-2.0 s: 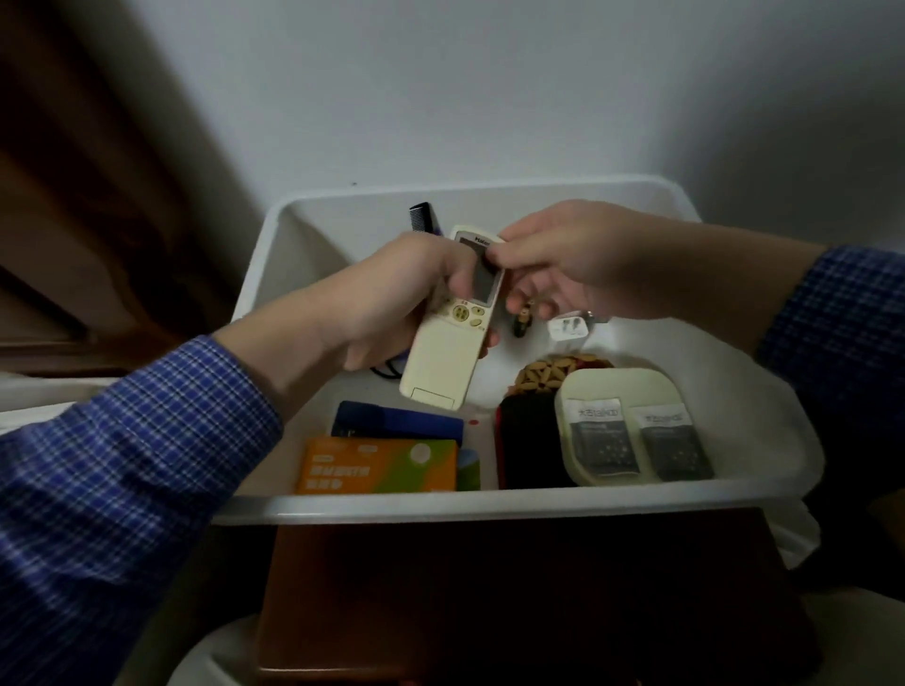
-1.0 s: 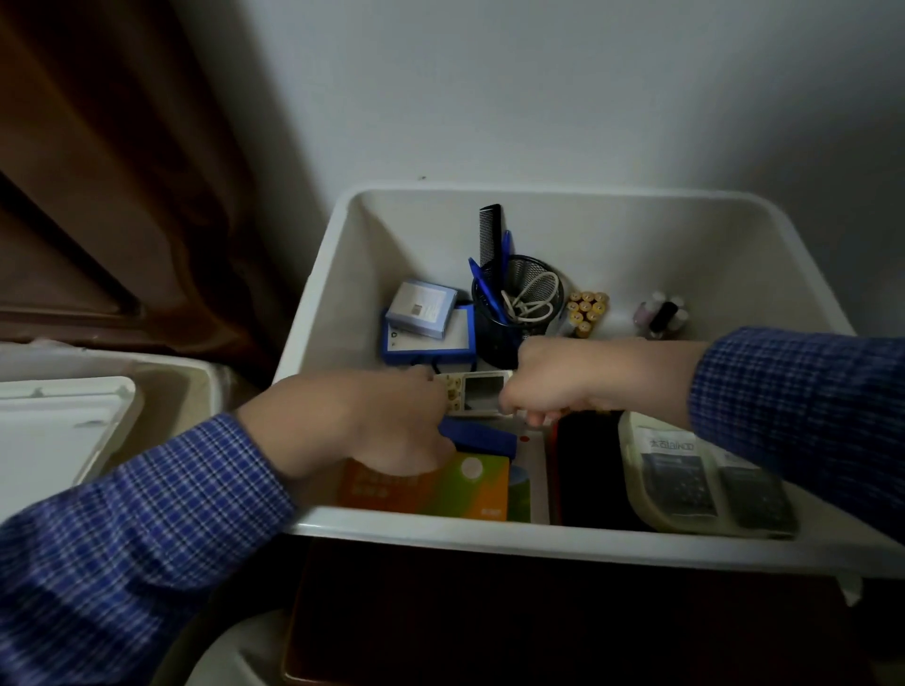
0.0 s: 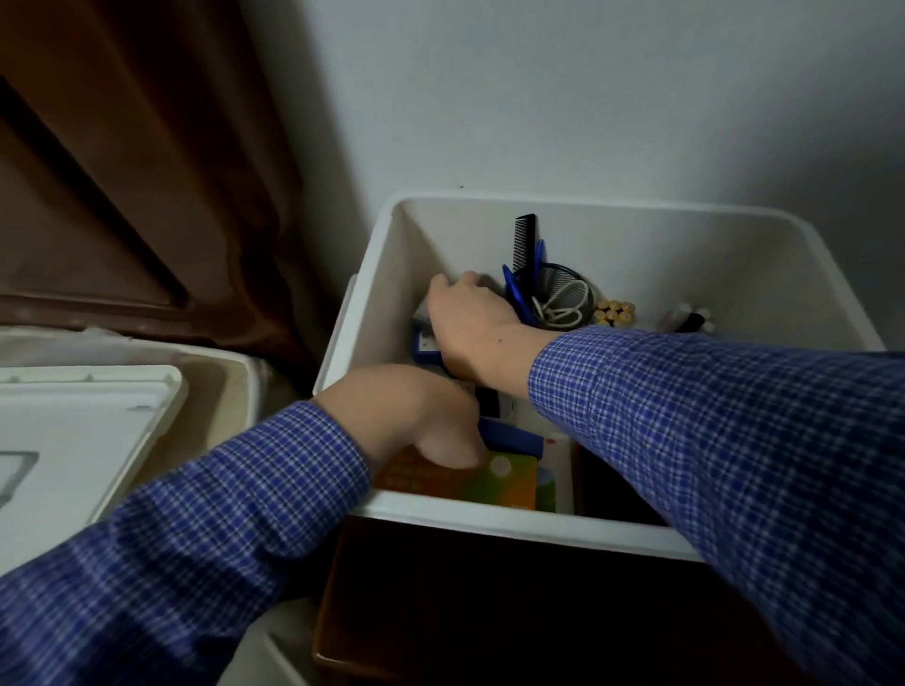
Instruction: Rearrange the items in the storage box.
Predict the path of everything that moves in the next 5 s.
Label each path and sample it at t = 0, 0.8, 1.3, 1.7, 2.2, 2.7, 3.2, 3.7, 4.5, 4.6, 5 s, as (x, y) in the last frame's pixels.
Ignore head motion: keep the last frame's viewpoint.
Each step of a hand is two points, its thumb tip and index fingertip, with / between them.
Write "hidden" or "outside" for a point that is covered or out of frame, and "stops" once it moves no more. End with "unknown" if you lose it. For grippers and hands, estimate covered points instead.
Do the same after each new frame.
small white and light blue box: (428, 307) (681, 371) (689, 376) (622, 453) (634, 488) (620, 475) (642, 401) (627, 466) (626, 481) stops
left hand: (500, 461)/(468, 443) (661, 364)/(640, 362) (676, 358)/(644, 344) (591, 437)/(586, 418) (598, 475)/(603, 453) (610, 438)/(594, 426) (598, 365)/(587, 377) (607, 462)/(584, 428) (481, 414)/(482, 413) (473, 442)/(479, 436) (466, 446)/(460, 437)
right hand: (465, 343)/(451, 296) (687, 338)/(661, 357) (680, 360)/(670, 327) (596, 434)/(589, 409) (622, 467)/(609, 454) (620, 470)/(608, 434) (628, 436)/(613, 381) (620, 484)/(619, 447) (567, 388)/(564, 403) (535, 417)/(539, 422) (509, 399)/(521, 412)

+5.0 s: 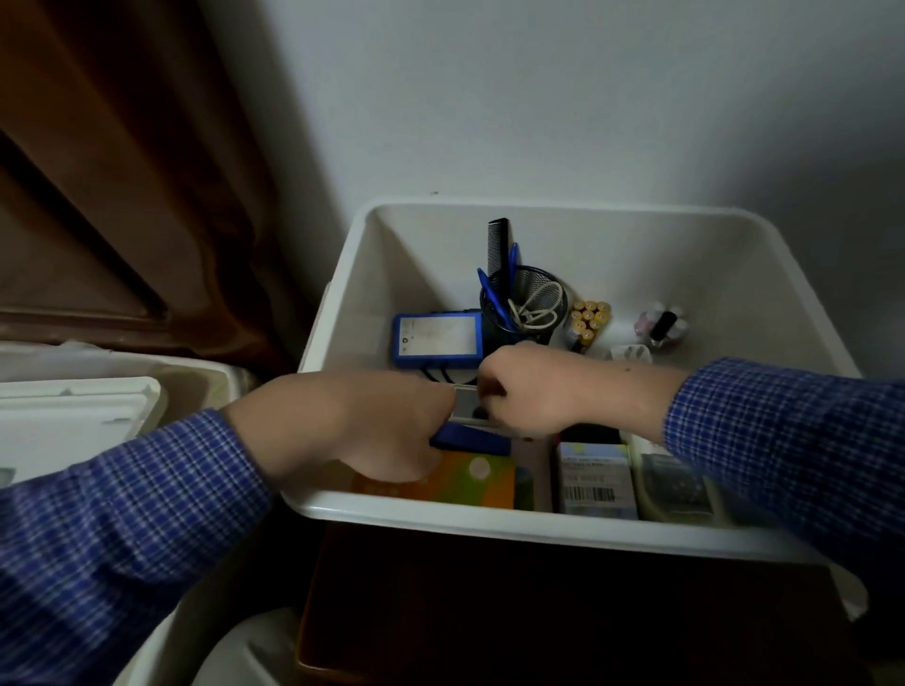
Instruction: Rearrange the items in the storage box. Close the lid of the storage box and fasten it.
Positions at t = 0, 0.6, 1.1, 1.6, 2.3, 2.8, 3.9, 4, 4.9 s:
cream remote control: (464, 405) (468, 404) (471, 422) hidden hidden hidden hidden hidden hidden
white storage box lid with handle: (57, 427) (57, 427) (57, 427) (57, 427) (119, 417) (98, 409) (498, 158) (545, 146) (521, 279)
left hand: (444, 450)/(438, 441) (451, 454)/(443, 444) (464, 437)/(450, 406) outside outside outside unknown
right hand: (489, 402)/(501, 414) (504, 398)/(511, 410) (548, 397)/(540, 415) (33, 636)/outside outside/(44, 579) outside/(4, 546) unknown

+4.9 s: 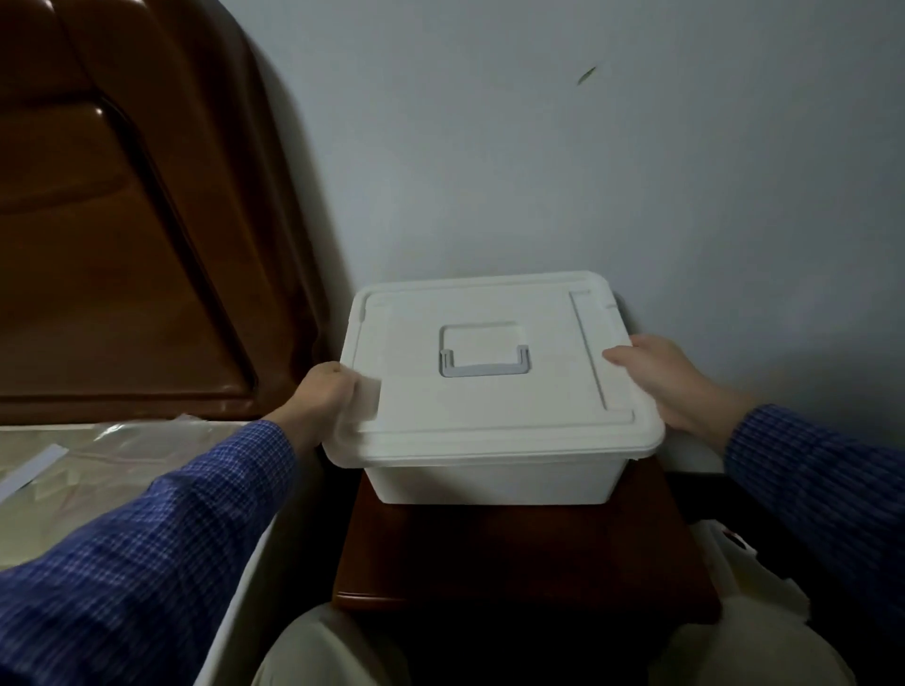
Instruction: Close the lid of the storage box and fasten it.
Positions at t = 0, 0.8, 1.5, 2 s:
left hand: (345, 379)/(362, 384) (373, 369)/(342, 392) (379, 387)/(341, 378) (377, 387)/(351, 376)
right hand: (603, 357)/(602, 358) (587, 370)/(641, 356) (602, 389)/(617, 390) (604, 389)/(612, 390)

